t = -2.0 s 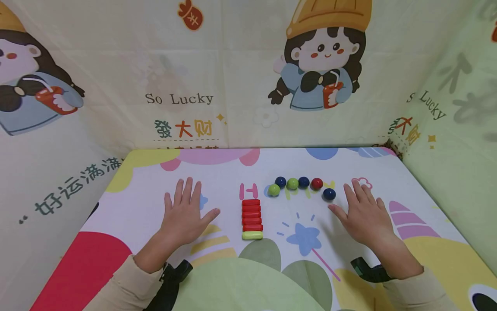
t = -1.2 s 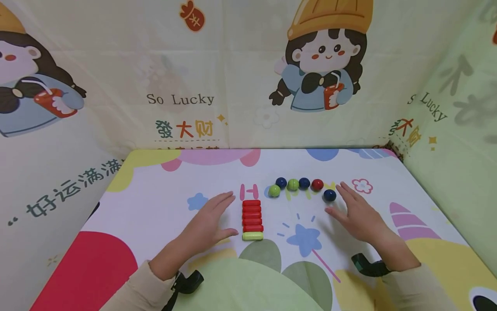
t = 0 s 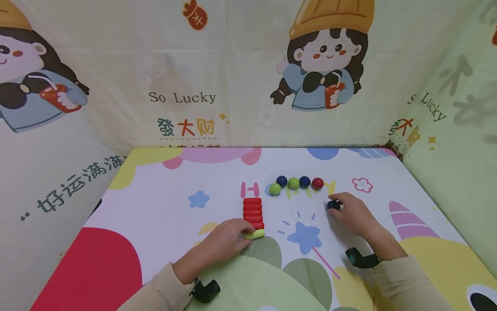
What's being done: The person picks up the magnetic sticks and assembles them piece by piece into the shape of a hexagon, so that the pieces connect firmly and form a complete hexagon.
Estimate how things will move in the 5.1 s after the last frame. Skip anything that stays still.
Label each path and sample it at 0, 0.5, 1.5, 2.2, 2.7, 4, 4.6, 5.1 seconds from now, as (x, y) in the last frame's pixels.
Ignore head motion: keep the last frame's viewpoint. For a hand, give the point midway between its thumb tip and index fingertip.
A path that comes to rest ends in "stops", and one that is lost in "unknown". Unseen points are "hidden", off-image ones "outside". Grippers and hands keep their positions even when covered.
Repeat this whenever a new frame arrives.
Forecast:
light green magnetic stick: (255, 234) (264, 242) (305, 226) (308, 224) (308, 222) (313, 218) stops
dark blue magnetic ball: (333, 206) (330, 211) (323, 223) (323, 223) (323, 223) (327, 221) stops
light green magnetic ball: (275, 189) (275, 189) (275, 189) (275, 189) (275, 189) (277, 196) (286, 204) (296, 213)
left hand: (252, 242) (263, 248) (304, 230) (306, 225) (306, 222) (280, 194) (289, 206) (300, 214)
right hand: (331, 206) (330, 213) (323, 224) (321, 224) (314, 225) (318, 223) stops

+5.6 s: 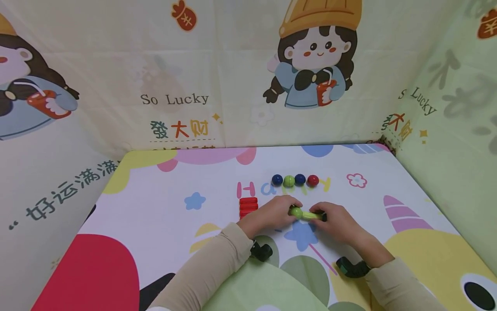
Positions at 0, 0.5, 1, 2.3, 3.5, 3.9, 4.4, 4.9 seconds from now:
light green magnetic stick: (311, 215) (316, 215) (317, 215) (316, 214) (317, 215) (317, 215) (316, 215) (321, 214)
light green magnetic ball: (296, 213) (301, 213) (302, 213) (302, 212) (303, 212) (303, 212) (302, 212) (307, 210)
red magnetic stick: (251, 226) (251, 226) (251, 226) (264, 227) (288, 211) (288, 211) (288, 211) (293, 208)
left hand: (300, 214) (270, 208) (249, 227) (263, 231) (287, 213) (288, 214) (288, 215) (293, 210)

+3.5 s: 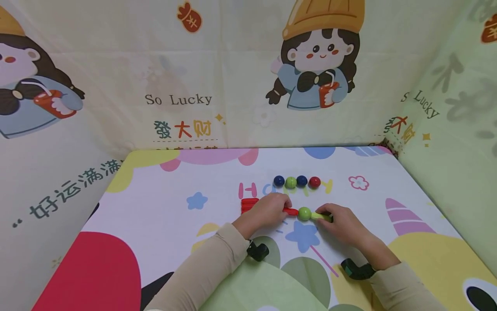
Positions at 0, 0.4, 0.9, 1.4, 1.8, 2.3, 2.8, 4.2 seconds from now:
light green magnetic ball: (304, 213) (304, 214) (304, 213) (309, 211) (312, 208) (317, 210) stops
red magnetic stick: (290, 212) (290, 212) (289, 212) (295, 209) (298, 207) (304, 208) stops
left hand: (289, 214) (290, 215) (290, 215) (294, 211) (299, 209) (303, 209) (284, 185) (281, 192)

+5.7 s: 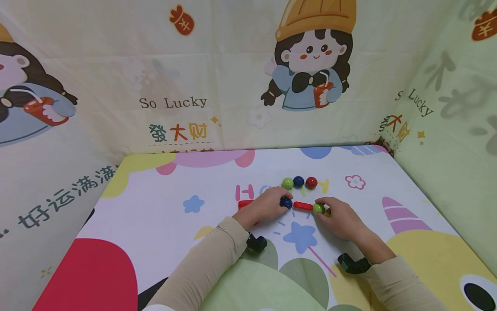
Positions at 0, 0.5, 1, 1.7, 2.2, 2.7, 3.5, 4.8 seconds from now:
light green magnetic ball: (318, 209) (318, 209) (324, 208) (325, 210) stops
dark blue magnetic ball: (286, 203) (287, 202) (293, 203) (295, 203) stops
left hand: (292, 206) (293, 207) (296, 205) (277, 199) (253, 200) (247, 206) (245, 218) (254, 229)

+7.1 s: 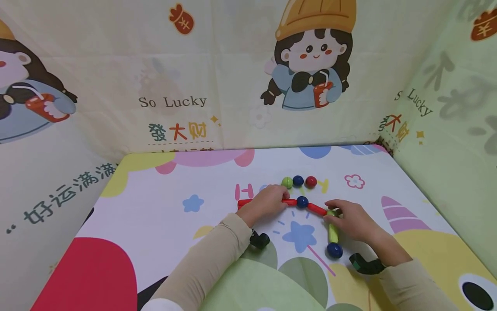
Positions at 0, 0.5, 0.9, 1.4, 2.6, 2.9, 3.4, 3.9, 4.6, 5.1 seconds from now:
light green magnetic stick: (333, 232) (330, 233) (330, 233) (332, 237) (335, 239) (335, 239) (334, 239) (334, 239) (334, 240) (330, 242)
dark blue magnetic ball: (334, 251) (327, 250) (327, 251) (325, 253) (327, 256) (327, 255) (327, 255) (326, 255) (327, 255) (319, 255)
red magnetic stick: (317, 209) (317, 209) (317, 210) (319, 212) (324, 214) stops
dark blue magnetic ball: (302, 202) (303, 202) (304, 203) (309, 204) (313, 205) stops
red magnetic stick: (289, 202) (290, 201) (290, 201) (294, 200) (298, 201) stops
light green magnetic ball: (287, 182) (287, 182) (287, 182) (287, 182) (282, 189) (281, 191) (276, 190) (281, 194) (285, 196) (286, 198)
left hand: (289, 204) (290, 203) (287, 201) (281, 196) (285, 188) (283, 190) (277, 191) (284, 195) (288, 197) (290, 199)

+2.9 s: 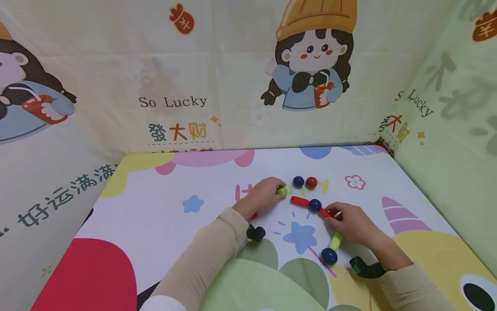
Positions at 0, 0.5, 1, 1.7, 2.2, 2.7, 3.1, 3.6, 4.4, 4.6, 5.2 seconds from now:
light green magnetic stick: (336, 240) (336, 240) (336, 240) (336, 241) (331, 243) (331, 244) (331, 244) (332, 249) (331, 255) stops
dark blue magnetic ball: (328, 257) (329, 256) (328, 257) (329, 256) (320, 256) (320, 257) (320, 257) (317, 260) stops
light green magnetic ball: hidden hidden hidden hidden hidden (340, 234) (341, 234) (343, 241) (344, 246) stops
red magnetic stick: (325, 214) (326, 214) (326, 214) (325, 214) (326, 216) (329, 221) (329, 220) (332, 225) (334, 230) stops
dark blue magnetic ball: (315, 206) (315, 205) (315, 205) (315, 205) (317, 206) (317, 206) (317, 206) (322, 210) stops
red magnetic stick: (300, 201) (300, 201) (300, 201) (300, 201) (302, 202) (302, 202) (302, 203) (308, 204) stops
light green magnetic ball: (282, 192) (277, 191) (282, 195) (286, 197) (287, 198) (287, 199) (288, 199) (293, 199) stops
left hand: (284, 191) (278, 192) (285, 196) (289, 198) (291, 199) (282, 196) (265, 199) (253, 216) (252, 220) (252, 221) (258, 224)
right hand: (327, 220) (327, 219) (326, 219) (327, 219) (327, 219) (317, 206) (317, 207) (321, 212) (324, 215) stops

